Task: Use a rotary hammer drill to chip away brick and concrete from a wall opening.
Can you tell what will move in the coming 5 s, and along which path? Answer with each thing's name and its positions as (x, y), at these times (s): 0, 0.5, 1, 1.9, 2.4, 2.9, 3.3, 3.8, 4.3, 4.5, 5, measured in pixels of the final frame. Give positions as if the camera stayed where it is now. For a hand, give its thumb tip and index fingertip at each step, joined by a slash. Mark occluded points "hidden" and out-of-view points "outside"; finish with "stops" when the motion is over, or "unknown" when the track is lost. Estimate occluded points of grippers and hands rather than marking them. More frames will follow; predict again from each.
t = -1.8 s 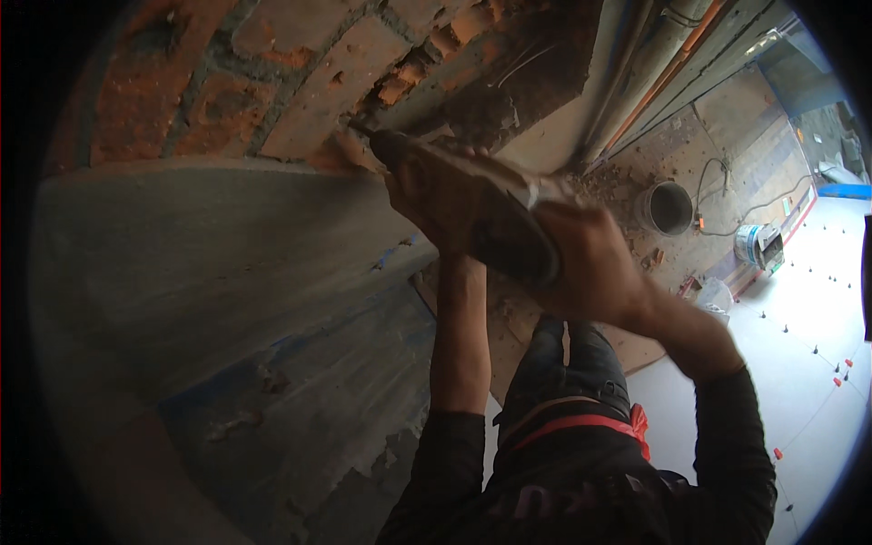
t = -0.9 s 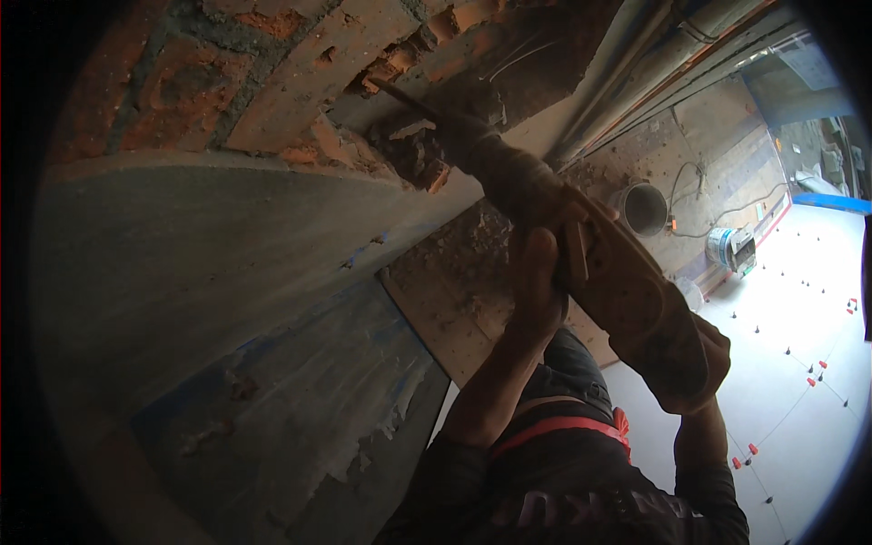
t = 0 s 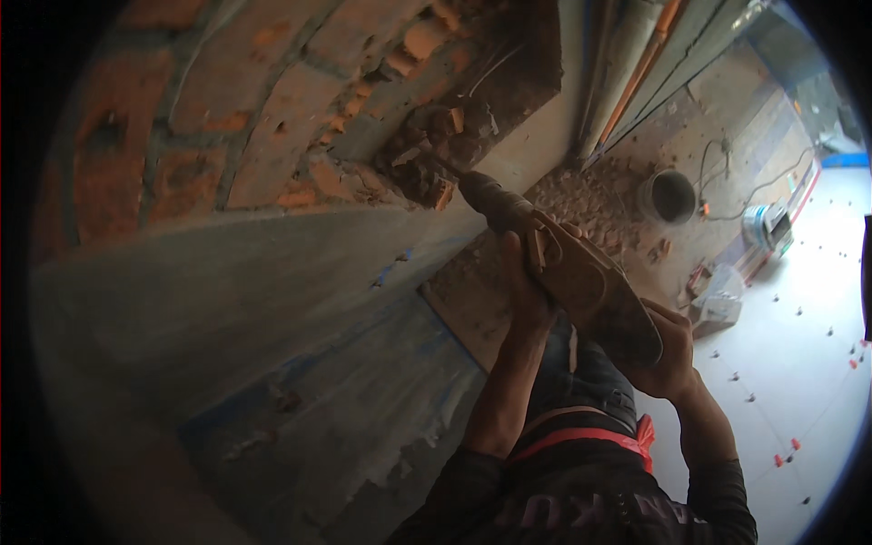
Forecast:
rotary hammer drill: (572, 272) (570, 278) (576, 218) (609, 112) (584, 208) (589, 214) (588, 186) (650, 76) (629, 128) (595, 208) (566, 206)
left hand: (495, 233)/(552, 218) (489, 234)/(559, 213) (434, 170)/(524, 135) (399, 18)/outside (474, 143)/(541, 128) (497, 157)/(567, 139) (485, 125)/(546, 87) (477, 34)/(542, 8) (488, 66)/(559, 57) (524, 136)/(575, 137) (480, 145)/(548, 143)
right hand: (613, 344)/(618, 316) (604, 373)/(615, 345) (604, 346)/(622, 322) (646, 230)/(624, 144) (628, 289)/(636, 243) (618, 323)/(634, 294) (643, 312)/(660, 288) (705, 138)/(725, 53) (655, 202)/(666, 172) (629, 301)/(640, 278) (583, 319)/(605, 297)

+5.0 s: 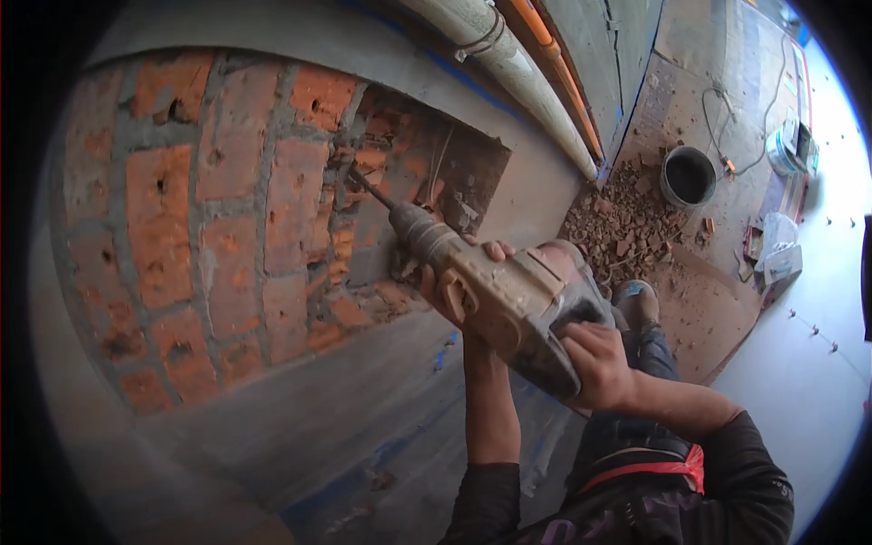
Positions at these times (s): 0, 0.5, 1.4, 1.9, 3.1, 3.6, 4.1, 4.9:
rotary hammer drill: (504, 293) (441, 314) (510, 329) (509, 277) (515, 266) (519, 249) (389, 206) (598, 286)
left hand: (419, 270)/(472, 243) (359, 294)/(404, 258) (418, 291)/(478, 264) (408, 253)/(457, 207) (441, 231)/(485, 214) (455, 232)/(496, 212) (326, 181)/(336, 169) (536, 243)/(568, 235)
right hand: (556, 381)/(565, 359) (459, 419)/(461, 401) (554, 415)/(558, 389) (568, 379)/(576, 349) (559, 324)/(565, 307) (566, 305)/(566, 289) (456, 235)/(470, 188) (637, 352)/(641, 342)

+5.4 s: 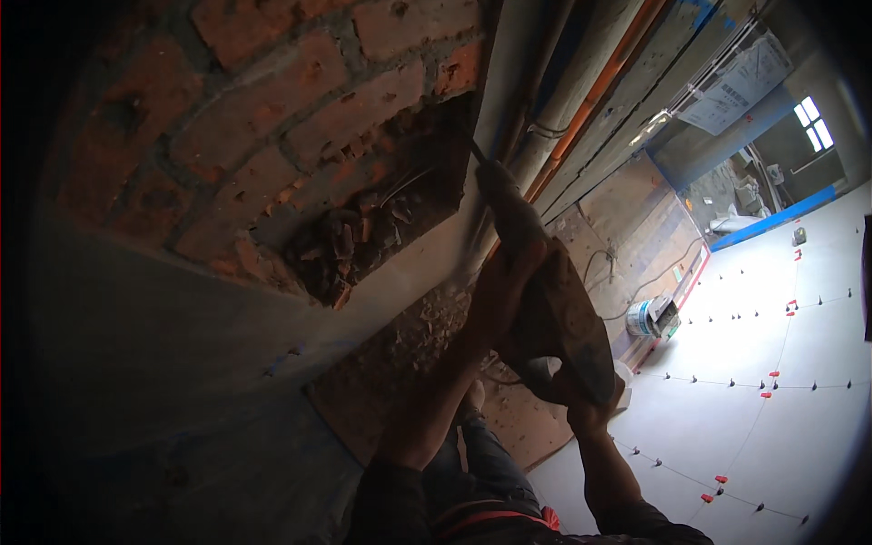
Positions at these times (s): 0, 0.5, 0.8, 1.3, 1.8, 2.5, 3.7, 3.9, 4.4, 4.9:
rotary hammer drill: (552, 300) (543, 267) (537, 270) (502, 288) (497, 331) (488, 288) (481, 298) (499, 290) (514, 282) (528, 259)
left hand: (537, 244)/(540, 242) (528, 220)/(530, 198) (529, 225)/(524, 203) (503, 263)/(491, 237) (522, 309)/(501, 291) (508, 258)/(469, 245) (506, 260)/(472, 275) (516, 240)/(485, 248) (501, 226)/(505, 237) (484, 202)/(514, 212)
right hand: (565, 374)/(568, 370) (573, 338)/(574, 341) (563, 333)/(561, 336) (507, 342)/(500, 334) (525, 391)/(507, 400) (528, 320)/(522, 334) (518, 341)/(502, 356) (537, 326)/(528, 333) (533, 323)/(525, 329) (547, 307)/(545, 307)

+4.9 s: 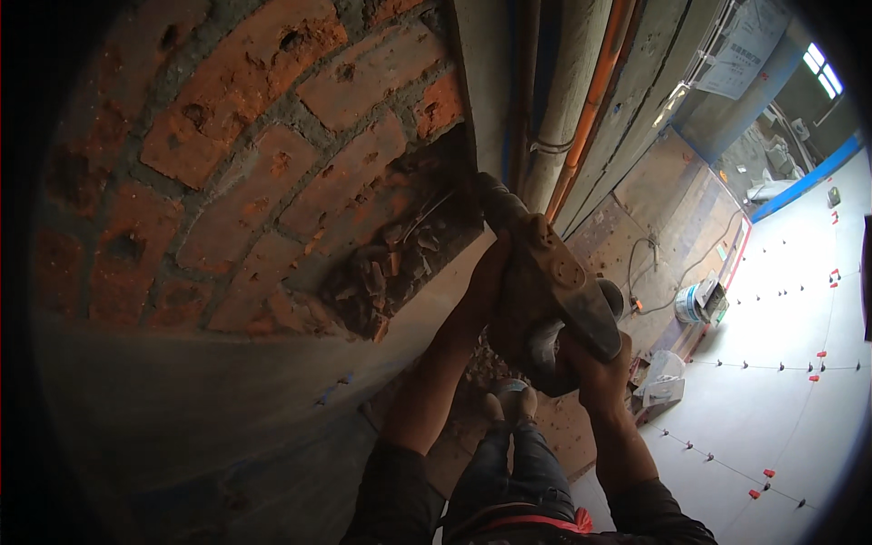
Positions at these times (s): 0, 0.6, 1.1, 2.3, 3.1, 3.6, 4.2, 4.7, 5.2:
rotary hammer drill: (548, 283) (520, 296) (539, 341) (538, 330) (551, 297) (535, 319) (540, 313) (541, 300) (502, 289)
left hand: (498, 229)/(533, 231) (494, 262)/(501, 249) (508, 301)/(518, 299) (509, 287)/(516, 285) (518, 246)/(526, 250) (515, 273)/(521, 270) (513, 256)/(521, 259) (496, 214)/(525, 234) (460, 204)/(485, 209)
right hand: (566, 335)/(566, 334) (525, 345)/(526, 343) (545, 398)/(550, 390) (548, 369)/(549, 371) (552, 358)/(552, 355) (538, 358)/(537, 353) (544, 358)/(541, 361) (551, 375)/(544, 354) (499, 289)/(496, 271)

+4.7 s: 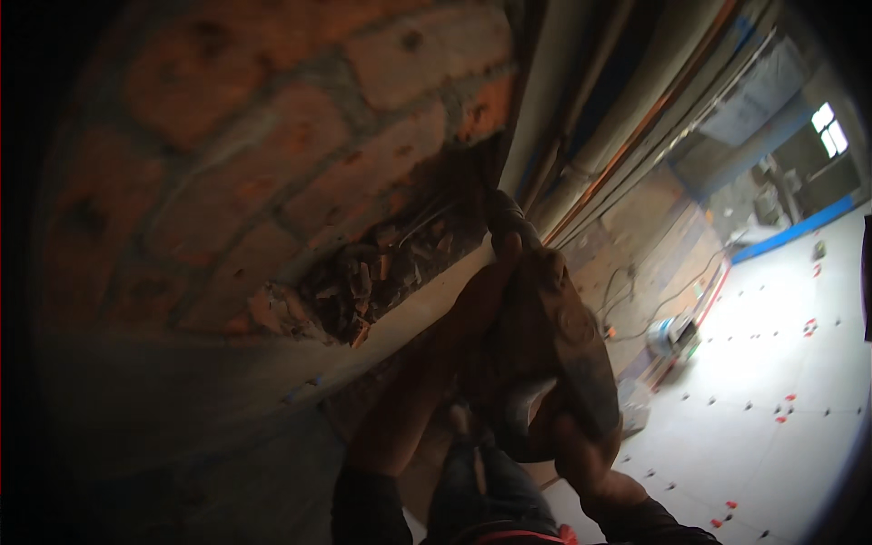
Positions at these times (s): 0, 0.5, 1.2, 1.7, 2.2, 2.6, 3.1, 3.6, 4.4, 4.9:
rotary hammer drill: (548, 334) (497, 314) (500, 342) (497, 364) (458, 371) (398, 365) (376, 349) (533, 371) (453, 333) (479, 398)
left hand: (507, 235)/(529, 258) (458, 215)/(482, 224) (452, 289)/(482, 293) (453, 314)/(493, 321) (421, 312)/(471, 324) (378, 292)/(423, 315) (353, 279)/(397, 300) (515, 329)/(529, 333) (441, 264)/(464, 284) (452, 348)/(485, 365)
right hand: (557, 415)/(549, 392) (507, 319)/(502, 298) (506, 417)/(507, 399) (505, 431)/(511, 413) (459, 461)/(468, 432) (380, 448)/(392, 423) (348, 431)/(360, 408) (538, 438)/(540, 424) (449, 418)/(470, 389) (492, 461)/(496, 445)

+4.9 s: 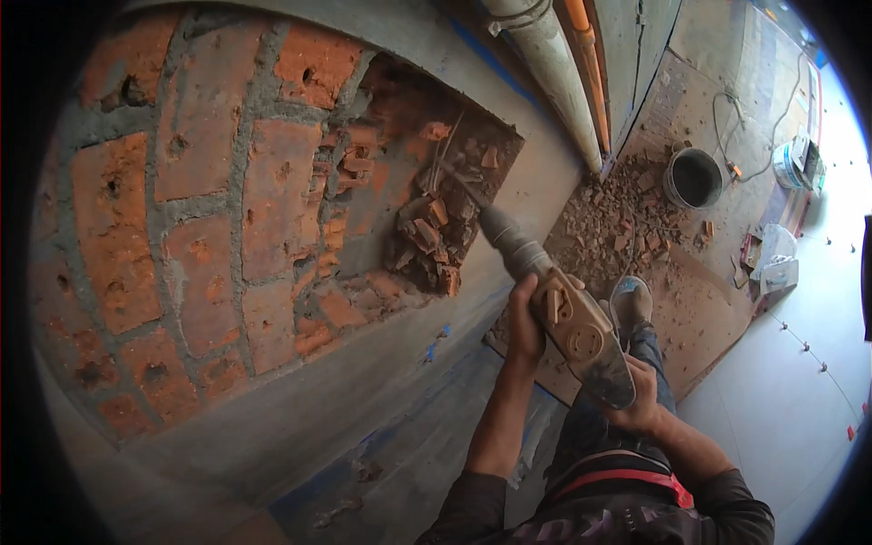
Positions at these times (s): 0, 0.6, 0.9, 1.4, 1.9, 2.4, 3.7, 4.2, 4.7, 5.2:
rotary hammer drill: (570, 320) (524, 203) (522, 137) (598, 329) (694, 348) (717, 407) (706, 346) (694, 358) (700, 336) (699, 355)
broken red brick fragment: (354, 166) (354, 166) (354, 166) (354, 166) (354, 166) (354, 165) (396, 133) (377, 181) (493, 183) hidden
left hand: (524, 273)/(572, 277) (415, 202)/(456, 144) (398, 168)/(438, 107) (545, 309)/(576, 289) (350, 206)/(368, 190) (329, 192)/(334, 177) (386, 147)/(387, 135) (384, 218)/(384, 206) (375, 139)/(371, 147) (366, 135)/(372, 149)
right hand: (595, 391)/(596, 372) (612, 261)/(608, 211) (610, 177)/(613, 110) (642, 388)/(644, 365) (686, 373)/(691, 368) (709, 411)/(715, 410) (506, 223)/(521, 226) (622, 325)/(633, 324) (699, 355)/(705, 361) (697, 367)/(702, 376)

